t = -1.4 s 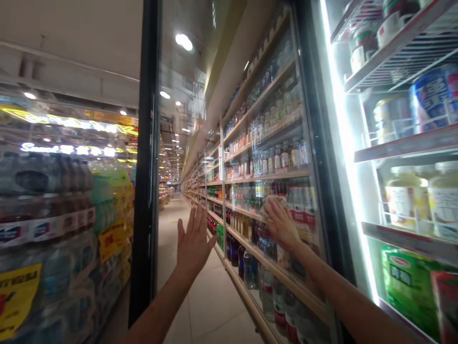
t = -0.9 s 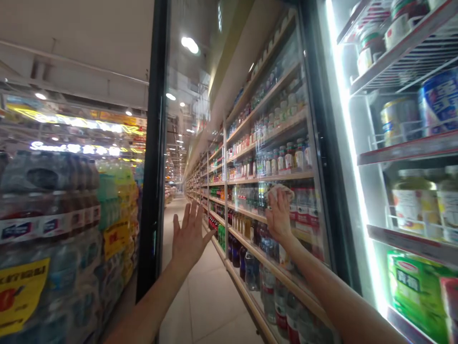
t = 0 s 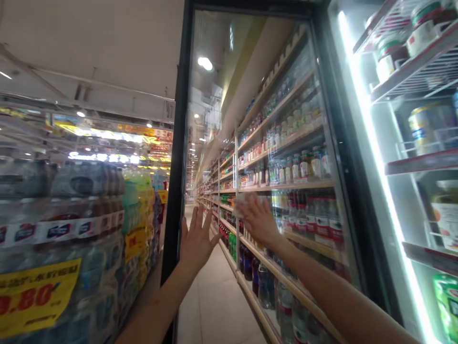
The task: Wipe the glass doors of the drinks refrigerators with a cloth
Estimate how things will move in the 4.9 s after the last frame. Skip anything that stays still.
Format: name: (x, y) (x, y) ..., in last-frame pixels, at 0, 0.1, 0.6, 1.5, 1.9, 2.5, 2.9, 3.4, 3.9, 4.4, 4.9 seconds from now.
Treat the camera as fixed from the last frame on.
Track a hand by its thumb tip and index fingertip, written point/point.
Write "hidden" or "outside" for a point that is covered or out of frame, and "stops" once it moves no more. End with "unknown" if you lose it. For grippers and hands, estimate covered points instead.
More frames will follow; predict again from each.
small white cloth: (243, 203) (250, 194) (228, 167) (207, 181) (246, 188) (291, 195) (321, 200) (328, 207) (348, 224) (328, 241) (337, 271)
left hand: (218, 230)/(210, 209) (215, 229)/(206, 208) (194, 216)/(188, 196) (193, 212)/(187, 190) (221, 218)/(216, 198) (237, 225)/(219, 204) (236, 228)/(221, 208) (242, 233)/(228, 212) unknown
right hand: (252, 214)/(246, 199) (247, 206)/(242, 192) (220, 187)/(220, 171) (212, 193)/(205, 181) (249, 204)/(244, 191) (287, 209)/(286, 194) (309, 210)/(314, 195) (317, 220)/(322, 206) (334, 235)/(341, 221) (319, 259)/(323, 240) (328, 290)/(332, 268)

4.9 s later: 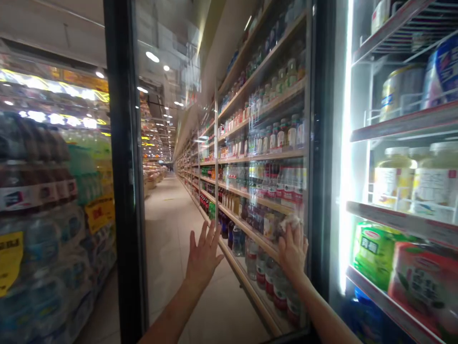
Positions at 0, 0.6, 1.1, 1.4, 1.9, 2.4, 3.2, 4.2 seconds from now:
small white cloth: (291, 226) (256, 244) (256, 258) (291, 251) (253, 255) (198, 268) (150, 258) (240, 236)
left hand: (220, 250)/(221, 227) (219, 266)/(221, 241) (212, 271)/(219, 247) (222, 274)/(221, 249) (198, 290)/(201, 266) (164, 315)/(164, 288) (136, 304)/(128, 279) (175, 264)/(172, 238)
right hand: (282, 240)/(287, 224) (260, 261)/(256, 243) (258, 281)/(252, 263) (280, 269)/(285, 254) (249, 281)/(247, 259) (204, 292)/(196, 275) (155, 289)/(144, 270) (231, 257)/(232, 237)

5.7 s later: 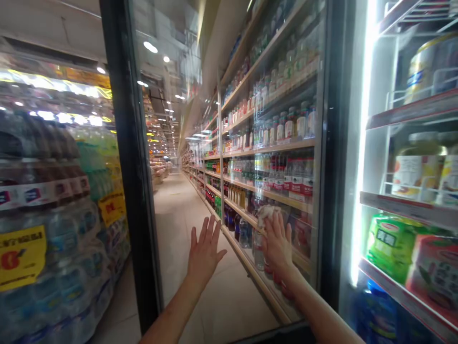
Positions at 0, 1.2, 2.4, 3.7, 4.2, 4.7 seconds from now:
small white cloth: (268, 215) (296, 200) (258, 195) (242, 199) (234, 194) (216, 177)
left hand: (221, 244)/(220, 222) (217, 233)/(212, 213) (208, 227)/(200, 206) (240, 224)/(242, 202) (227, 200)/(230, 200) (177, 195)/(169, 175)
right hand: (267, 234)/(266, 218) (290, 214)/(296, 200) (255, 208)/(258, 190) (245, 209)/(245, 201) (234, 214)/(228, 198) (218, 193)/(210, 175)

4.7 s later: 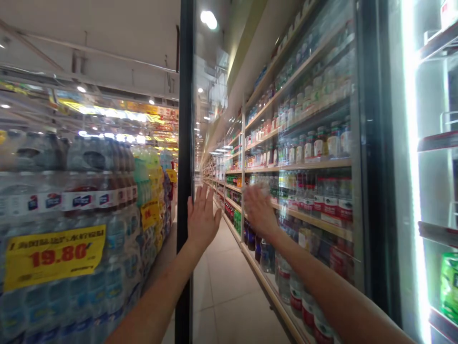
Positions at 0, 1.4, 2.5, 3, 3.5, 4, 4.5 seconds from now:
small white cloth: (252, 193) (258, 171) (339, 176) (331, 155) (334, 154) (326, 155) (249, 135)
left hand: (218, 207)/(213, 190) (229, 196)/(222, 176) (236, 196)/(225, 176) unknown
right hand: (252, 208)/(247, 191) (254, 185)/(251, 168) (326, 180)/(334, 164) (319, 162)/(331, 146) (319, 154)/(338, 142) (313, 156)/(321, 144) (241, 146)/(242, 131)

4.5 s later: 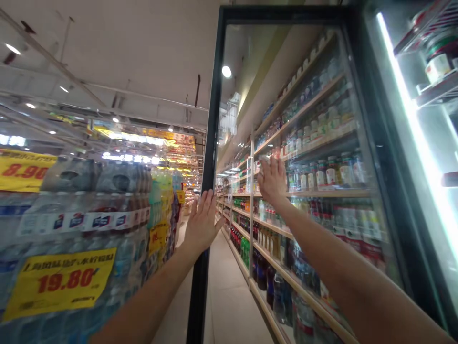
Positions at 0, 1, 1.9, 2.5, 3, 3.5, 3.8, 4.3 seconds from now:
small white cloth: (266, 165) (315, 183) (360, 203) (326, 209) (303, 215) (274, 221) (271, 212) (222, 227)
left hand: (222, 216)/(215, 195) (250, 215)/(238, 192) (252, 221)/(241, 200) (253, 233)/(241, 210) (256, 236)/(241, 212) (254, 240)/(243, 216) (251, 248)/(243, 222) (220, 273)/(226, 250)
right hand: (259, 175)/(260, 161) (305, 193)/(305, 180) (350, 205)/(356, 192) (326, 219)/(325, 202) (306, 228)/(302, 210) (279, 235)/(270, 219) (272, 226)/(268, 209) (226, 239)/(216, 225)

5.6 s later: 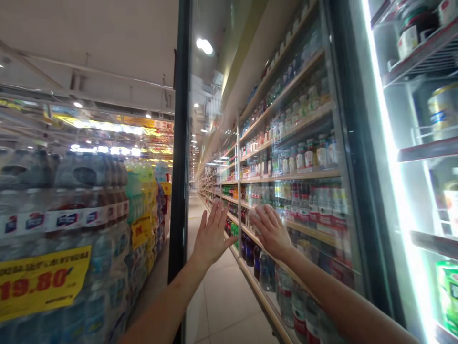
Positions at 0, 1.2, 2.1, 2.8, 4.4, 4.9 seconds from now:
small white cloth: (256, 214) (322, 208) (296, 221) (268, 215) (231, 237) (254, 266)
left hand: (236, 235)/(227, 207) (238, 232)/(226, 210) (240, 250)/(230, 225) (233, 265)/(230, 242) (201, 303)/(204, 270) unknown
right hand: (258, 227)/(249, 213) (321, 219)/(319, 201) (297, 237)/(293, 219) (267, 237)/(261, 221) (233, 264)/(223, 251) (258, 271)/(247, 258)

